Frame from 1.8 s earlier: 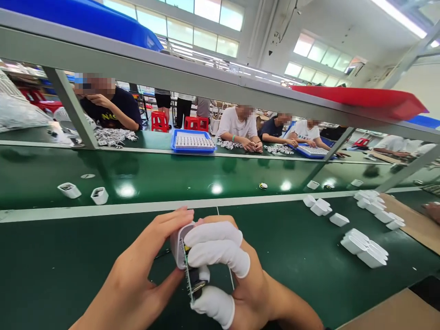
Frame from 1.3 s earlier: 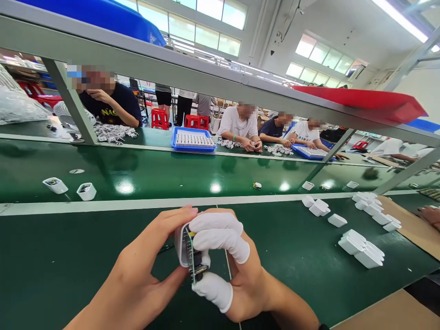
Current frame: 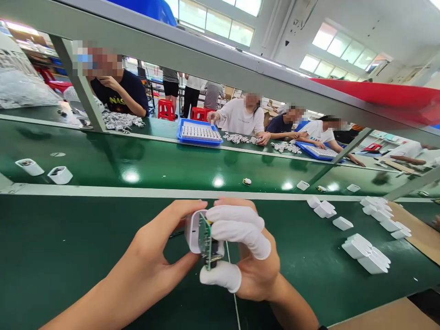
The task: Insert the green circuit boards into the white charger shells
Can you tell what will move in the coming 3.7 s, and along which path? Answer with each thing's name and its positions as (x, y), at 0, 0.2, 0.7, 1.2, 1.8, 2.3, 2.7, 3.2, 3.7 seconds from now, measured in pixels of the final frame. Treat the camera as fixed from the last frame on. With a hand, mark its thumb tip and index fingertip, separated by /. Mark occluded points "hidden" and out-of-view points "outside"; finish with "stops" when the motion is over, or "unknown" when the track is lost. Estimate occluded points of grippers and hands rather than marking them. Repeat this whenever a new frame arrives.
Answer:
white charger shell: (196, 232) (199, 232) (198, 235) (193, 240) (190, 231) (198, 221) (188, 220) (182, 225) (183, 225)
green circuit board: (208, 241) (222, 235) (211, 258) (199, 254) (194, 236) (198, 224) (191, 220) (185, 228) (185, 228)
left hand: (197, 239)/(208, 209) (197, 239)/(208, 205) (199, 247)/(206, 205) (198, 249)/(207, 206) (192, 239)/(205, 202) (199, 224)/(206, 199) (200, 224)/(189, 200) (187, 227)/(179, 214) (186, 225)/(179, 214)
right hand: (192, 274)/(209, 238) (223, 269)/(233, 226) (197, 304)/(214, 255) (177, 289)/(201, 251) (178, 263)/(193, 237) (189, 247)/(194, 192) (184, 239)/(199, 192) (186, 236)/(180, 220) (188, 232)/(180, 217)

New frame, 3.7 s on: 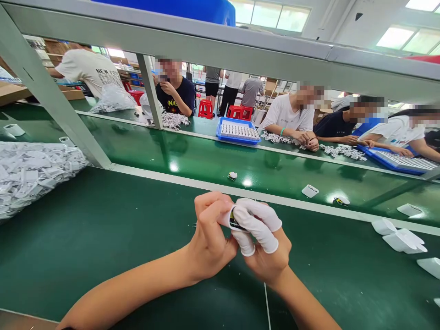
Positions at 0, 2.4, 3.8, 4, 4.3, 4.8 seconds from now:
white charger shell: (232, 217) (187, 172) (200, 191) (200, 202) (210, 217) (204, 214)
green circuit board: (235, 220) (188, 170) (201, 190) (200, 203) (209, 218) (203, 216)
green circuit board with white pad: (341, 201) (305, 194) hidden hidden (271, 216) (271, 216)
left hand: (231, 218)/(234, 206) (199, 177)/(193, 147) (206, 193)/(199, 164) (215, 197)/(199, 175) (221, 208)/(216, 188) (214, 208)/(210, 181)
right hand: (236, 225)/(236, 208) (297, 188)/(301, 186) unknown

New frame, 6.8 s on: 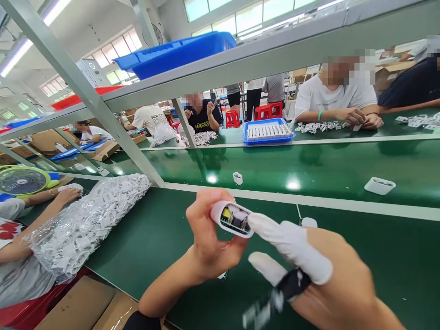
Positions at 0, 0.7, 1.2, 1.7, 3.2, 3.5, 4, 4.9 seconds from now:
white charger shell: (232, 218) (253, 232) (254, 228) (255, 223) (256, 220) (259, 216) (267, 232) (255, 222)
green circuit board: (234, 220) (259, 236) (259, 232) (261, 226) (262, 223) (267, 218) (276, 233) (260, 223)
black tweezers: hidden (287, 273) (293, 266) (298, 260) (299, 225) (286, 211) (299, 220) (311, 225)
left hand: (250, 219)/(227, 192) (249, 236)/(245, 213) (253, 235)/(243, 208) (255, 233)/(243, 205) (265, 222)/(250, 202) (258, 225)/(259, 199) (263, 238)/(265, 199) (261, 226)/(245, 195)

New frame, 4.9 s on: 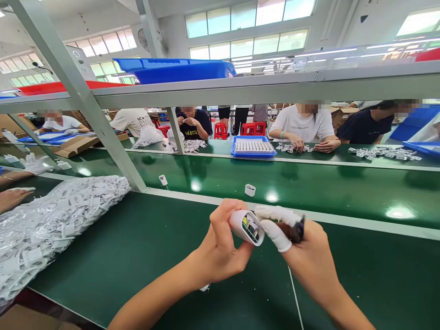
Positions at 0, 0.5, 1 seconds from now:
white charger shell: (247, 227) (258, 237) (254, 235)
green circuit board: (251, 228) (264, 237) hidden
black tweezers: (291, 229) (282, 231) (274, 227)
left hand: (249, 232)/(242, 202) (257, 245)/(263, 210) (248, 243)/(262, 210)
right hand: (262, 219)/(253, 220) (273, 221)/(267, 233) (271, 223)/(264, 234)

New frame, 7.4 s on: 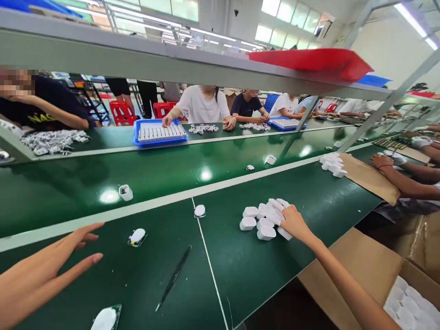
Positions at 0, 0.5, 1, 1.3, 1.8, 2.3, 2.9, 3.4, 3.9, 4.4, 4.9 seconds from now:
bunch of white charger shells: (278, 215) (264, 222) (270, 224) stops
white charger shell: hidden hidden (145, 251) outside outside hidden hidden outside (137, 280) (145, 247) (129, 260)
green circuit board: (250, 168) (250, 168) (250, 168) (247, 170) (238, 241) (223, 223) (235, 218) (228, 202) (214, 235) (233, 226) (198, 278)
right hand: (270, 213)/(271, 204) (244, 228)/(240, 230) (215, 178)/(215, 172) (224, 175)/(227, 172) (226, 267)/(227, 261) (209, 273)/(212, 261) (201, 262)/(206, 256) outside/(168, 274) (163, 312)/(157, 254) (166, 264)/(157, 227) (132, 300)/(117, 287)

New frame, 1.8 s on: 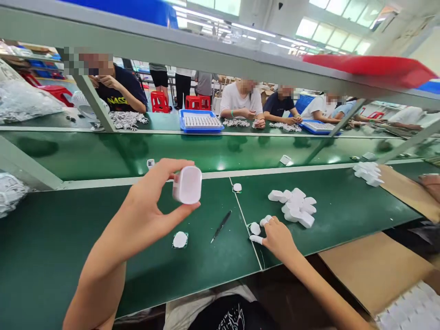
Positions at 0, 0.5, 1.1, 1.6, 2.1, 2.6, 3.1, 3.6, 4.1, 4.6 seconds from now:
white charger shell: (188, 185) (207, 222) (179, 213) (213, 200) (236, 197) (239, 182) (239, 182) (237, 182) (231, 183) (237, 179)
green circuit board: (255, 229) (243, 211) (256, 208) (255, 190) (240, 215) (258, 211) (226, 244) (222, 235) (218, 220) (247, 194)
left hand: (195, 195)/(195, 168) (215, 234)/(218, 201) (190, 232)/(190, 193) (222, 211)/(222, 179) (260, 208)/(237, 188) (243, 195)/(242, 163) (237, 198)/(242, 163) (238, 196)/(241, 162) (234, 193)/(237, 162) (238, 186)/(239, 160)
right hand: (258, 233)/(259, 230) (245, 233)/(247, 226) (243, 221)/(245, 219) (288, 212)/(274, 185) (279, 194)/(275, 170) (271, 181)/(267, 161) (259, 190)/(254, 181) (250, 194)/(247, 181) (240, 195)/(239, 173) (235, 185)/(226, 167)

